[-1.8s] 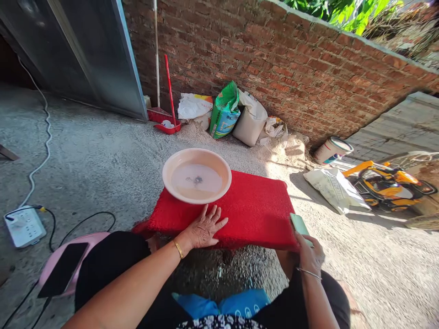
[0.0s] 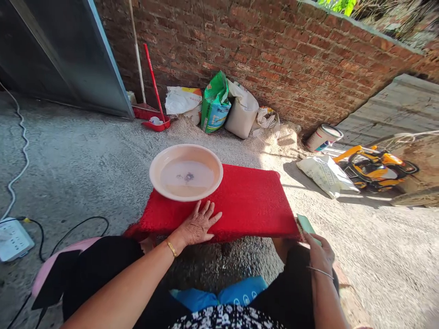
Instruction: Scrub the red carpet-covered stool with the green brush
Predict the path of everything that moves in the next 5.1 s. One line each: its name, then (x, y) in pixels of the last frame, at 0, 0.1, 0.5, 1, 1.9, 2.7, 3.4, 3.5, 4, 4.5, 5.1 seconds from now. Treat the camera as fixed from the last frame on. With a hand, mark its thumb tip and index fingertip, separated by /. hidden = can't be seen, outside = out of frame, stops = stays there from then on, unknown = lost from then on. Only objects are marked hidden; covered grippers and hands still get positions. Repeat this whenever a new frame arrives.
light green scrub brush: hidden hidden (296, 225) (274, 237) (169, 230) (216, 226) (246, 231) (218, 221) (237, 218) (185, 216) (268, 225)
left hand: (212, 236)/(220, 214) (212, 236)/(220, 214) (212, 235)/(220, 213) (258, 256)/(252, 233) (171, 229)/(166, 211) (222, 236)/(216, 220) (251, 247)/(249, 228) (222, 233)/(217, 216) (242, 231)/(238, 220) (192, 222)/(186, 213) (272, 240)/(268, 228)

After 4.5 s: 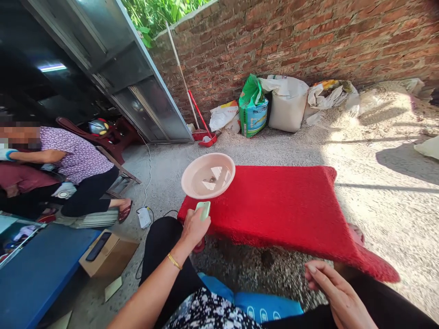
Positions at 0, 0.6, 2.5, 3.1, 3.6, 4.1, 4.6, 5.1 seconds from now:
light green scrub brush: (202, 211) (287, 234) (277, 221) (331, 271) (216, 215) (326, 271) (230, 213) (274, 216)
left hand: (207, 217)/(205, 209) (289, 252)/(288, 237) (277, 237)/(279, 223) (334, 299)/(330, 272) (219, 222)/(217, 213) (332, 300)/(331, 271) (234, 221)/(232, 211) (279, 232)/(277, 217)
right hand: (311, 268)/(305, 268) (310, 271)/(305, 266) (286, 294)/(281, 288) (288, 288)/(281, 280) (290, 296)/(286, 288) (297, 296)/(287, 290) stops

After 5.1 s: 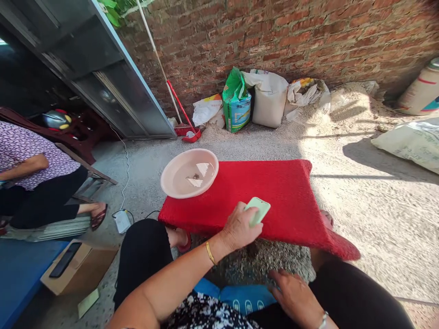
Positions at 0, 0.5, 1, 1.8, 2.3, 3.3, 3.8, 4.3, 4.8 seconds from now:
light green scrub brush: (257, 211) (274, 216) (227, 188) (236, 181) (330, 249) (244, 248) (227, 237) (220, 241) (225, 205)
left hand: (261, 227)/(259, 211) (279, 233)/(276, 218) (232, 196)/(229, 187) (243, 190)/(239, 181) (331, 253)/(328, 239) (234, 239)/(239, 242) (226, 230)/(227, 237) (228, 237)/(229, 249) (231, 273)/(232, 276)
right hand: (275, 285)/(269, 280) (275, 285)/(270, 280) (274, 287)/(268, 279) (275, 288)/(269, 282) (275, 284)/(270, 279) (245, 253)/(250, 235) unknown

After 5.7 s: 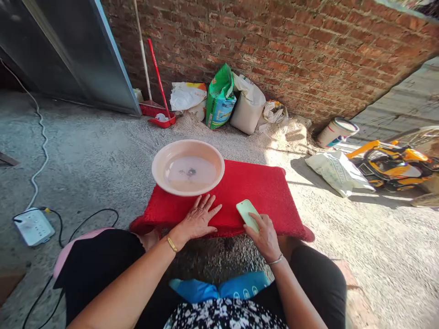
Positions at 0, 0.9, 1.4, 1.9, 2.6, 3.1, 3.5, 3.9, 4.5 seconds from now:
light green scrub brush: (249, 215) (254, 212) (273, 208) (301, 213) (269, 200) (240, 199) (287, 199) (252, 202) (298, 205)
right hand: (248, 224)/(251, 213) (253, 222)/(255, 212) (268, 215)/(272, 209) (293, 216)/(299, 214) (266, 207)/(269, 202) (237, 207)/(239, 201) (280, 204)/(287, 203) (251, 209)/(253, 204) (290, 205)/(297, 206)

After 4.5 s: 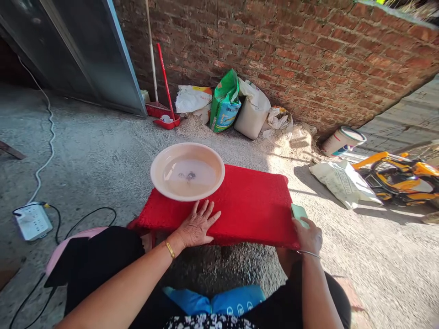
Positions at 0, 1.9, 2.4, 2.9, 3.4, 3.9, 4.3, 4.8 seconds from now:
light green scrub brush: (300, 217) (364, 271) (278, 204) (256, 191) (266, 185) (290, 192) (254, 198) (299, 211)
right hand: (291, 216)/(298, 217) (362, 282)/(361, 280) (279, 211)/(279, 209) (256, 200)/(259, 195) (265, 192)/(270, 190) (284, 194)/(290, 194) (256, 205)/(259, 199) (296, 215)/(300, 215)

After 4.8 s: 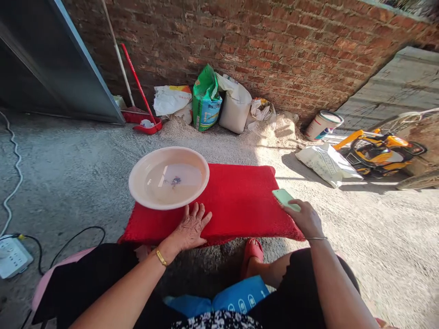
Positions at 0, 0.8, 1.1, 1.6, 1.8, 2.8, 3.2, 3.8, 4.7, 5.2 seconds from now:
light green scrub brush: (286, 200) (299, 200) (248, 196) (297, 199) (251, 208) (275, 200) (268, 195) (268, 191) (270, 183) (253, 185)
right hand: (283, 204)/(288, 203) (294, 206)/(300, 204) (250, 206)/(253, 198) (294, 204)/(299, 201) (257, 216)/(256, 206) (275, 210)/(277, 203) (269, 202)/(272, 196) (268, 198)/(271, 194) (266, 189)/(272, 186) (253, 193)/(256, 188)

